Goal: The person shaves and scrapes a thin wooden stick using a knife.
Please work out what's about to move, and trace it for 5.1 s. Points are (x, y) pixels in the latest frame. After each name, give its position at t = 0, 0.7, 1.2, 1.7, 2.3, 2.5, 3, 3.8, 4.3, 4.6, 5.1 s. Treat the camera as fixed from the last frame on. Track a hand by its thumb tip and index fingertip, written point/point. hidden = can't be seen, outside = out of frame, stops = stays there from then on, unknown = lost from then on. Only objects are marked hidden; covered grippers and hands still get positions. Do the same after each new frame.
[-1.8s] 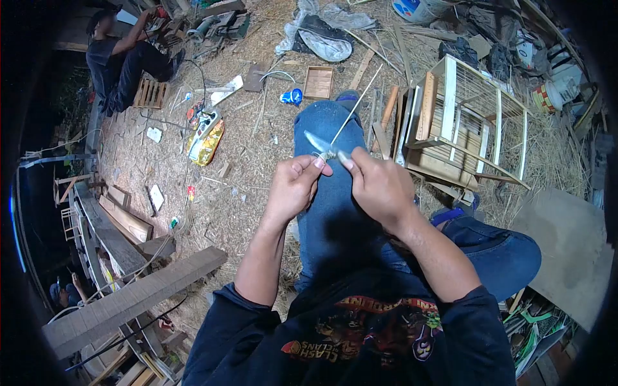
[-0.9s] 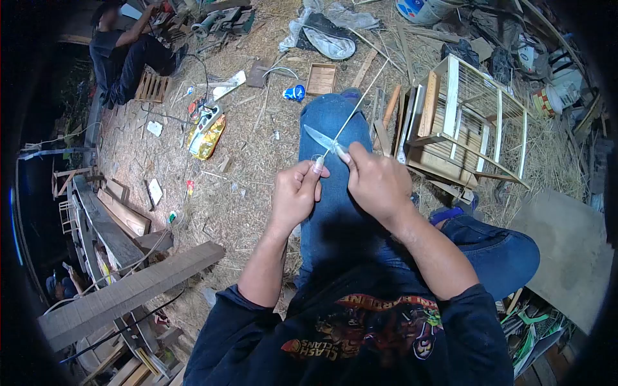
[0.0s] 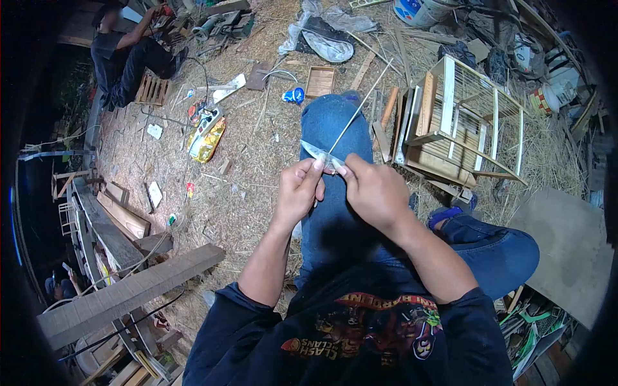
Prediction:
steel carving knife: (323, 157) (372, 109) (371, 110) (352, 111) (352, 111) (346, 112) (348, 110) (344, 107) (343, 107) (345, 113) (341, 114)
thin wooden stick: (355, 114) (369, 120) (372, 121) (356, 120) (344, 142) (343, 143) (341, 147) (331, 149) stops
left hand: (320, 159)/(331, 172) (320, 159)/(321, 156) (326, 163)/(322, 164) (335, 165)/(331, 158) (335, 165)/(334, 165) (340, 154)/(338, 157) (335, 153)/(336, 166) (324, 148)/(330, 167) stops
right hand: (349, 170)/(355, 173) (353, 124)/(356, 133) (356, 124)/(361, 136) (337, 132)/(346, 144) (367, 124)/(376, 131) (364, 124)/(372, 131) (364, 122)/(372, 129) (362, 115)/(371, 124) (362, 115)/(369, 123) (363, 123)/(370, 132) (360, 126)/(366, 131)

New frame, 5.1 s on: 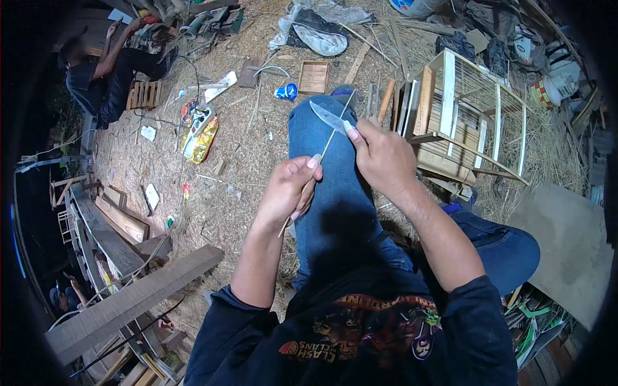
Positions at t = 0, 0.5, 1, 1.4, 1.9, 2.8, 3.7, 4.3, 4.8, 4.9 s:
steel carving knife: (332, 119) (326, 132) (323, 137) (326, 144) (318, 159) (325, 131) (324, 137) (314, 149) (335, 128) (331, 134)
thin wooden stick: (319, 160) (320, 161) (321, 161) (319, 162) (319, 161) (324, 148) (332, 140) stops
left hand: (314, 158)/(319, 178) (315, 156)/(320, 177) (317, 156)/(321, 175) (310, 162)/(321, 179) (306, 176)/(313, 194) (308, 169)/(317, 185) (320, 155)/(329, 170) (312, 167)/(321, 183) (314, 162)/(323, 183) (313, 161)/(323, 183)
right hand: (352, 131)/(360, 136) (348, 144)/(357, 148) (347, 150)/(355, 155) (348, 158)/(356, 161) (341, 173)/(347, 175) (345, 144)/(354, 149) (346, 154)/(354, 156) (338, 163)/(347, 167) (354, 146)/(361, 149) (351, 152)/(358, 156)

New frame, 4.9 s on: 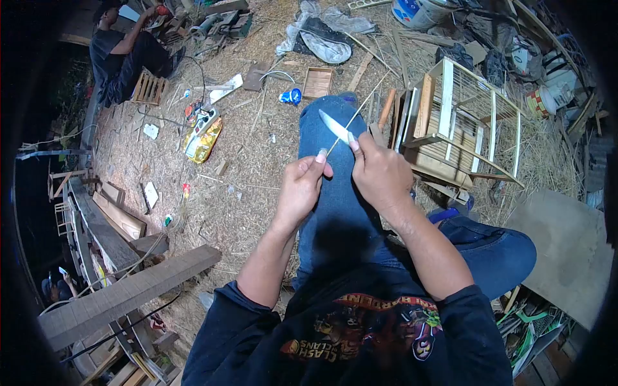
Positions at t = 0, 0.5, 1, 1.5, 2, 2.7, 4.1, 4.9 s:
steel carving knife: (339, 129) (343, 124) (338, 132) (338, 131) (335, 136) (341, 127) (337, 135) (322, 147)
thin wooden stick: (341, 135) (342, 134) (342, 132) (344, 130) (345, 133) (353, 122) (354, 122) (366, 117)
right hand: (357, 147)/(364, 151) (358, 137)/(366, 144) (355, 146)/(363, 151) (355, 146)/(362, 152) (353, 152)/(360, 158) (358, 142)/(365, 147) (358, 152)/(364, 153) (343, 160)/(351, 163)

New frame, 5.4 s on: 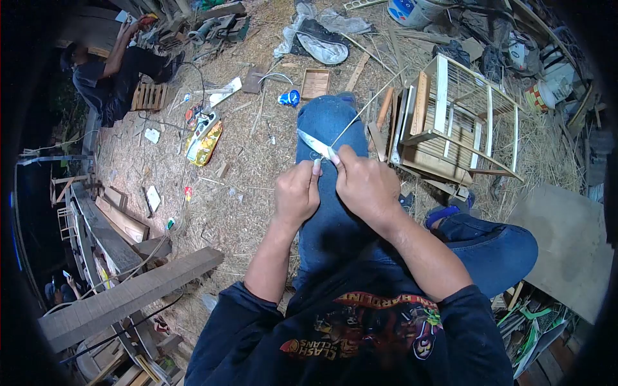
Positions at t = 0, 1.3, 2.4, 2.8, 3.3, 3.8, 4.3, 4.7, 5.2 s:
steel carving knife: (319, 146) (370, 110) (360, 104) (353, 102) (338, 120) (339, 142) (336, 146) (345, 134) (346, 126)
thin wooden stick: (359, 114) (361, 132) (332, 147) stops
left hand: (318, 166)/(315, 171) (309, 174)/(313, 183) (315, 180)/(317, 176) (329, 167)/(330, 164) (326, 158)/(330, 166) (330, 152)/(334, 164) (329, 151)/(333, 165) (327, 155)/(331, 169) unknown
right hand: (340, 162)/(346, 164) (349, 122)/(350, 133) (340, 121)/(347, 128) (341, 117)/(349, 126) (359, 133)/(365, 135) (362, 157)/(350, 137) (363, 163)/(352, 147) (368, 151)/(359, 140) (372, 140)/(362, 129)

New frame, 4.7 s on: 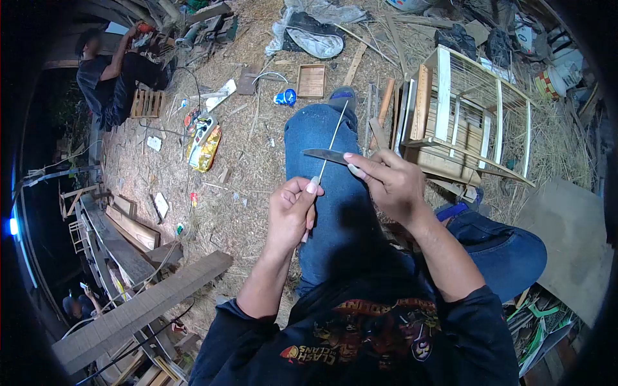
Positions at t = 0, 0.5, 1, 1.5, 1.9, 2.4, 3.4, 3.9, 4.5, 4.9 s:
steel carving knife: (330, 156) (331, 147) (322, 150) (330, 133) (327, 136) (323, 145) (333, 139) (319, 158) (318, 167) (316, 163)
thin wooden stick: (323, 168) (322, 168) (320, 168) (315, 181) (314, 183) (313, 181) (317, 176) stops
right hand: (357, 173)/(346, 162) (361, 161)/(349, 150) (350, 164)/(341, 155) (359, 150)/(348, 141) (355, 148)/(345, 138) (352, 158)/(342, 148) (357, 153)/(359, 154) (348, 170)/(350, 171) (348, 179)/(351, 181) (352, 176)/(351, 176)

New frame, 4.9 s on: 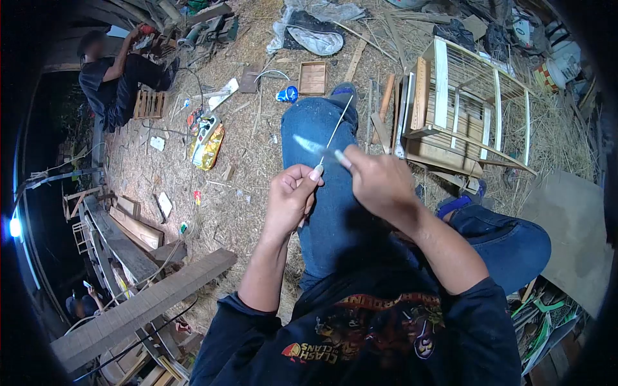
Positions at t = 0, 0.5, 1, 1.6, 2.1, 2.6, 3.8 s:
left hand: (317, 169)/(319, 185) (318, 168)/(320, 185) (309, 184)/(316, 196) (315, 184)/(321, 190) stops

